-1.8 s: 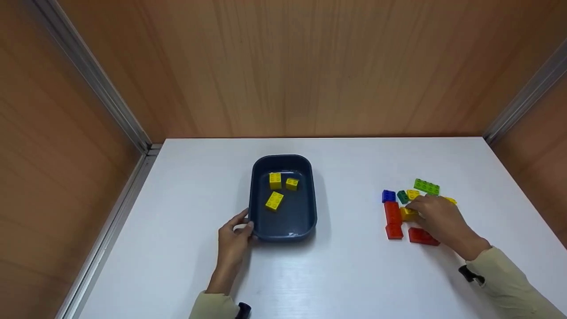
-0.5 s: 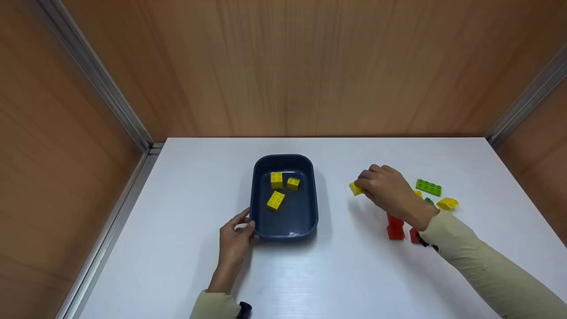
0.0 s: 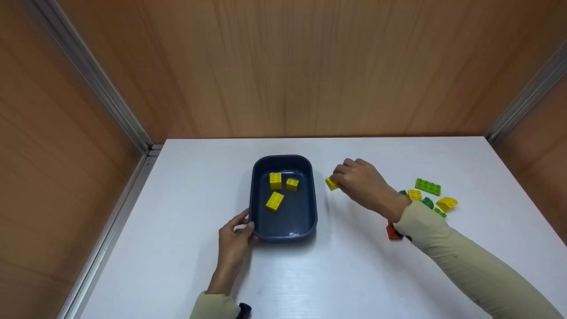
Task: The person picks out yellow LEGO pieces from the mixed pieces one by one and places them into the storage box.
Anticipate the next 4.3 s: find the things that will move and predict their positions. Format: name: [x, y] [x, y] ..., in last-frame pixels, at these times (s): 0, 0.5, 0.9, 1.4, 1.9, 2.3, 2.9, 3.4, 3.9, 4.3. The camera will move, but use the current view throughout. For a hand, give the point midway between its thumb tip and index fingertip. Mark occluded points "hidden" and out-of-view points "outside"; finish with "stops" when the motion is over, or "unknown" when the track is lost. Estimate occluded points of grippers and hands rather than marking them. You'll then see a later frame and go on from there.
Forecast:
small yellow LEGO brick: [332, 183] [310, 184] [299, 188] [292, 192] [288, 193] [287, 197] [285, 203] stops
right hand: [329, 183] [307, 183] [295, 185] [287, 188] [282, 187] [280, 189] [276, 193] [278, 194] [293, 185] [316, 181]

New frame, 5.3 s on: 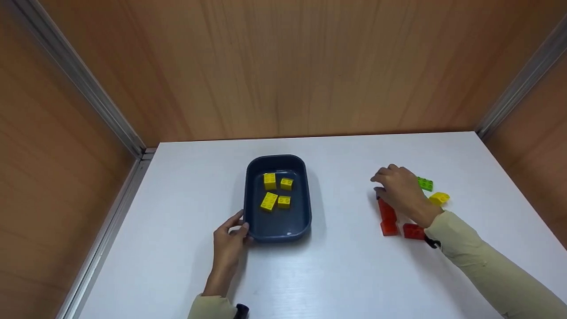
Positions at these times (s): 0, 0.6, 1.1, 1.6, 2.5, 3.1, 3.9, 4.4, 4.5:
flat square yellow LEGO piece: [405, 190] [405, 190] [405, 190] [403, 190] [396, 185] [391, 181] [353, 181] [327, 183] [323, 185]
right hand: [369, 186] [393, 190] [402, 192] [399, 192] [399, 190] [389, 180] [350, 177] [321, 178] [317, 179]

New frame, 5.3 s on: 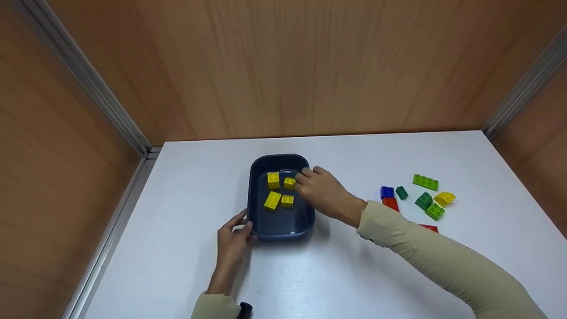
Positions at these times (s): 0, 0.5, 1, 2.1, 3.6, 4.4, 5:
right hand: [295, 188] [283, 193] [271, 200] [260, 215] [272, 199] [312, 190] [332, 189]

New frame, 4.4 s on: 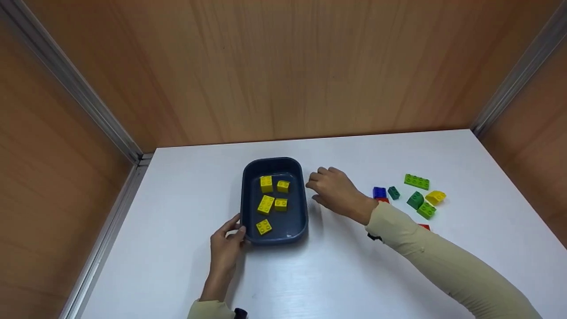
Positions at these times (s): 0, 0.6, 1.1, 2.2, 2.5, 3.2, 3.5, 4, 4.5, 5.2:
right hand: [305, 192] [324, 191] [344, 189] [377, 191] [386, 191] [410, 195] [420, 195] [430, 196] [432, 198] [432, 191]

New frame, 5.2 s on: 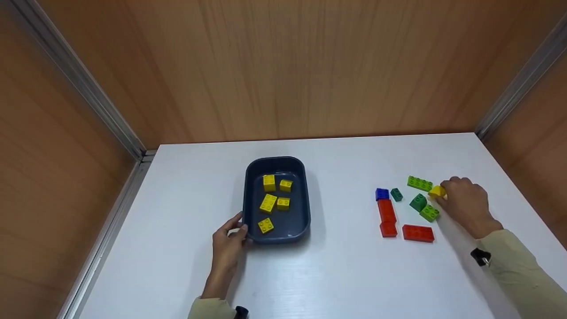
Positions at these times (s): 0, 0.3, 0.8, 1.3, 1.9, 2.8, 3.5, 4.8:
curved yellow LEGO brick: [437, 191] [424, 185] [396, 181] [373, 181] [349, 180] [323, 183] [306, 191] [282, 212]
right hand: [435, 193] [422, 187] [395, 184] [373, 182] [347, 181] [320, 183] [303, 189] [277, 208]

